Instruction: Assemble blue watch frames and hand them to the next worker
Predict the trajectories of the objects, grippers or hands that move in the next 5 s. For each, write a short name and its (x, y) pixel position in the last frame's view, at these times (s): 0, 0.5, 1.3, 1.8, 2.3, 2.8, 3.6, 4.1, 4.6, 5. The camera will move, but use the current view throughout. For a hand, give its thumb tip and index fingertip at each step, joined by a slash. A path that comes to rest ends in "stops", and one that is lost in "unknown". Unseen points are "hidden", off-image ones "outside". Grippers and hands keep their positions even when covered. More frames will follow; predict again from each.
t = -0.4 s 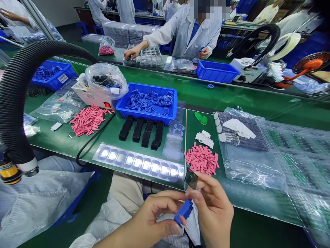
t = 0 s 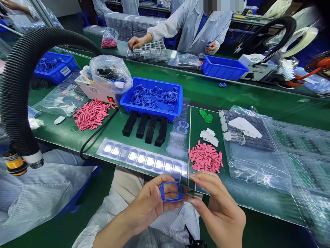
dark rectangular display glass: (190, 187) (177, 199) (175, 187) (162, 187) (163, 195) (167, 214) (170, 218) (165, 203) (139, 230) outside
blue plastic watch frame: (171, 192) (171, 198) (175, 188) (162, 187) (163, 195) (167, 215) (170, 220) (166, 204) (139, 227) outside
white display backing plate: hidden hidden hidden (207, 135) (187, 173) (180, 195) (183, 195) (180, 190) (167, 207) (107, 186)
left hand: (159, 188)/(176, 180) (160, 194)/(185, 190) (168, 194)/(174, 174) (155, 182)/(167, 173) (155, 189)/(173, 187) (156, 207)/(179, 208) (162, 208)/(184, 214) (156, 192)/(175, 198) (119, 228)/(156, 234) outside/(27, 231)
right hand: (190, 195)/(193, 182) (184, 206)/(179, 188) (180, 199)/(181, 181) (199, 134)/(205, 129) (185, 181)/(183, 158) (179, 216)/(175, 183) (187, 206)/(186, 205) (204, 187)/(200, 183) (175, 203)/(155, 208) (104, 196)/(99, 183)

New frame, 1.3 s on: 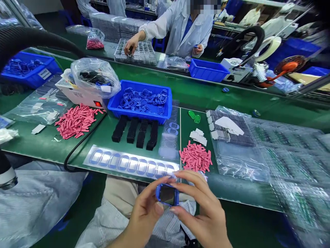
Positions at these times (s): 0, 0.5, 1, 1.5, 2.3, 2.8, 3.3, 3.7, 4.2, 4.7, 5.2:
dark rectangular display glass: (167, 194) (155, 195) (155, 204) (159, 226) (162, 229) (157, 212) outside outside outside (36, 203) outside
blue plastic watch frame: (167, 195) (155, 195) (155, 204) (159, 227) (163, 231) (158, 214) (129, 246) outside outside (36, 203) outside
white display backing plate: hidden (196, 136) (178, 178) (172, 202) (175, 202) (172, 197) (161, 215) (95, 202) (28, 201) (56, 187) (30, 213)
left hand: (160, 203)/(166, 180) (147, 191)/(159, 180) (146, 199)/(165, 194) (147, 220)/(171, 216) (153, 221)/(177, 222) (148, 203)/(168, 205) outside outside outside (37, 200)/(42, 195) (9, 223)/(9, 214)
right hand: (172, 206)/(172, 187) (189, 135)/(194, 130) (177, 186)/(173, 163) (172, 225)/(166, 190) (179, 212)/(178, 212) (196, 188)/(192, 185) (168, 211)/(149, 217) (91, 214)/(86, 198) (29, 196)/(16, 207) (55, 185)/(49, 188) (30, 212)/(23, 218)

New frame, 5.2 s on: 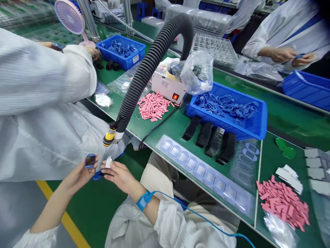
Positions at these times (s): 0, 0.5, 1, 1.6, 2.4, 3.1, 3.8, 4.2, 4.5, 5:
dark rectangular display glass: (90, 161) (126, 171) (244, 213) (288, 232) hidden hidden hidden hidden hidden hidden
blue plastic watch frame: (90, 161) (126, 171) (244, 214) (288, 233) (279, 242) (269, 235) (273, 236) (287, 247) outside outside
white display backing plate: (109, 163) (171, 204) (279, 231) outside (281, 241) (268, 234) (272, 234) (286, 245) (288, 246) (291, 246)
left hand: (94, 161)/(97, 156) (128, 168)/(131, 165) (232, 202)/(241, 196) (282, 232)/(279, 211) (280, 242)/(274, 225) (263, 227)/(261, 217) (266, 223)/(269, 221) (279, 233)/(281, 231) (280, 235)/(283, 232) (284, 238)/(285, 230)
right hand: (110, 162)/(105, 164) (180, 213)/(164, 195) (298, 239)/(264, 217) outside outside/(275, 237) (291, 205)/(290, 209) outside outside outside outside

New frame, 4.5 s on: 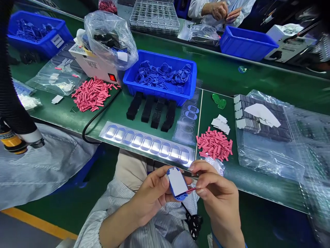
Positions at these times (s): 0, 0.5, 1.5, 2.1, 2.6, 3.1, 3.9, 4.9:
dark rectangular display glass: hidden hidden hidden hidden (176, 184) (158, 169) hidden (188, 177)
blue plastic watch frame: (177, 183) (177, 182) (177, 184) (177, 184) (176, 184) (158, 169) hidden (188, 176)
white display backing plate: (177, 182) (177, 181) (176, 184) (171, 184) hidden hidden hidden hidden
small pink connector strip: (191, 190) (183, 192) (187, 191) (179, 184) hidden hidden hidden hidden
clear blue-rimmed watch lens: hidden hidden hidden hidden hidden hidden (206, 133) (189, 159)
left hand: (169, 177)/(181, 172) (169, 178)/(179, 171) (170, 190)/(174, 169) (168, 200)/(181, 190) (175, 175)/(186, 176) (157, 164)/(162, 162) unknown
right hand: (194, 188)/(194, 189) (193, 194)/(193, 185) (179, 198)/(186, 178) (173, 190)/(177, 182) (172, 196)/(184, 172) (189, 185)/(188, 171) (199, 150)/(202, 140) (191, 179)/(192, 163)

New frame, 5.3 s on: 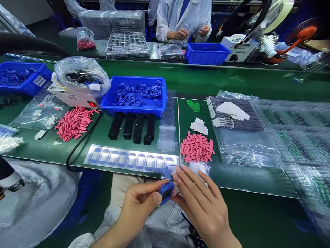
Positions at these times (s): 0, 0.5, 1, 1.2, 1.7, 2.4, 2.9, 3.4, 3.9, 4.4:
dark rectangular display glass: (166, 194) (163, 179) hidden hidden hidden outside (52, 201) (50, 200) (47, 200) (80, 207)
blue plastic watch frame: (166, 192) (163, 179) (190, 119) (196, 119) (127, 195) outside (52, 201) (50, 200) (47, 200) (80, 207)
clear blue-rimmed watch lens: (170, 172) (177, 171) hidden hidden hidden (39, 205) (66, 185) (36, 201) (67, 215) (110, 196)
left hand: (164, 193)/(170, 183) (157, 175)/(164, 166) (191, 119)/(194, 116) (195, 122)/(199, 118) (123, 197)/(129, 188) outside (48, 200)/(53, 194) unknown
right hand: (174, 190)/(171, 177) (175, 203)/(173, 191) (186, 241)/(186, 210) (171, 247)/(158, 217) (141, 229)/(134, 208) (39, 193)/(28, 203) (64, 186)/(57, 190) (40, 191)/(24, 203) (70, 206)/(62, 218) (116, 193)/(101, 196)

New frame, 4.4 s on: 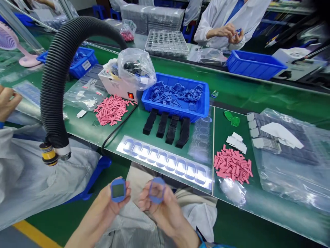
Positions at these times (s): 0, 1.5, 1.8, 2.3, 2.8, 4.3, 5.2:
dark rectangular display glass: (118, 190) (206, 191) (218, 199) (199, 186) hidden hidden hidden
blue plastic watch frame: (118, 190) (206, 192) (218, 200) (199, 186) (203, 192) (222, 212) (212, 209)
clear blue-rimmed watch lens: (157, 190) (239, 205) (252, 215) (247, 212) (210, 200) (222, 215) (212, 212)
left hand: (114, 185)/(119, 177) (196, 179)/(213, 182) (208, 189)/(221, 188) (195, 181)/(200, 176) (204, 202)/(204, 186) (218, 217)/(230, 206) (208, 206)/(217, 203)
right hand: (165, 190)/(146, 188) (248, 204)/(230, 198) (262, 214)/(241, 206) (248, 221)/(233, 193) (204, 208)/(221, 188) (224, 211)/(218, 205) (215, 214)/(216, 206)

